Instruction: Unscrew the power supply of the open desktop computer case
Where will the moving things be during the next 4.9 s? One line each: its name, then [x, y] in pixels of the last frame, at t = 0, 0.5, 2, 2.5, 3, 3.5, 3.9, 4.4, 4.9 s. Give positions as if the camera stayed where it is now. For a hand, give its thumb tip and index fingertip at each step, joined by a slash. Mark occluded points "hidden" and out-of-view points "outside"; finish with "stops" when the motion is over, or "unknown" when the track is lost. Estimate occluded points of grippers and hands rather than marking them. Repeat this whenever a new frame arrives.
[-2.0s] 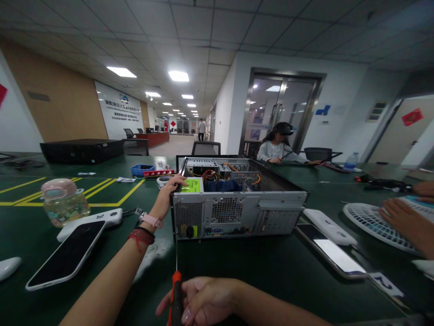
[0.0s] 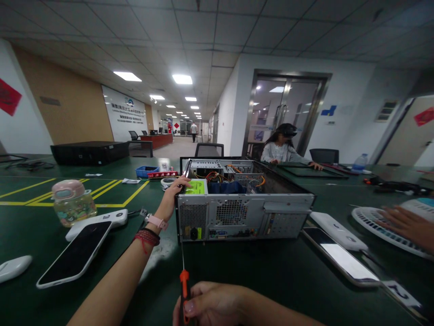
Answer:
right hand: [188, 316]/[175, 325] outside/[166, 323] [190, 319]/[176, 311] outside/[166, 316] [189, 320]/[175, 317] outside/[166, 313] [192, 316]/[179, 312] outside/[176, 315] [188, 325]/[174, 309]

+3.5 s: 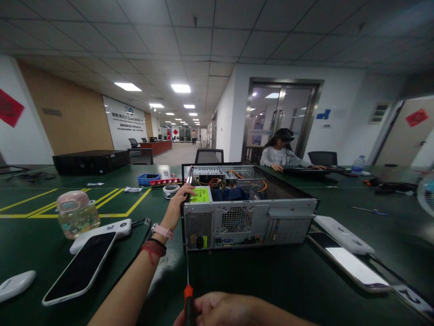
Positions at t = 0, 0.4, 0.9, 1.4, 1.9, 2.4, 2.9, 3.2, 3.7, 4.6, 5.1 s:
right hand: outside outside outside outside/[183, 324] outside/[186, 317] outside/[184, 315] [204, 324]/[187, 313] outside/[187, 318] outside outside/[183, 323] outside/[185, 325]

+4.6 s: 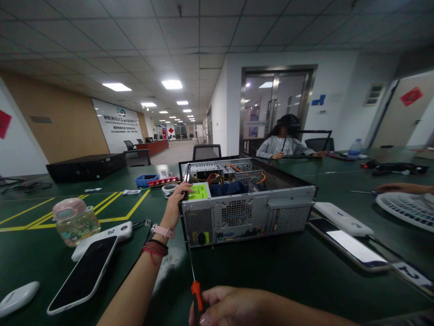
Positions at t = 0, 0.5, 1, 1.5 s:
right hand: outside/[190, 318] outside/[193, 321] outside/[190, 315] [208, 323]/[192, 310]

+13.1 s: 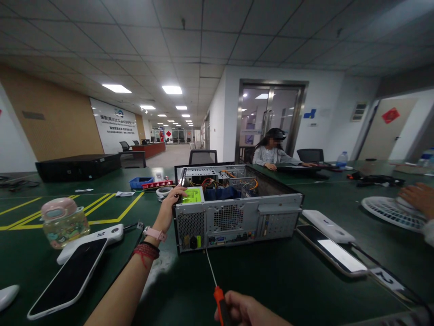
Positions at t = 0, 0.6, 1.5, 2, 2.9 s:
right hand: outside/[215, 319] outside/[221, 313] outside/[216, 313] outside/[215, 325] [235, 325]/[216, 324]

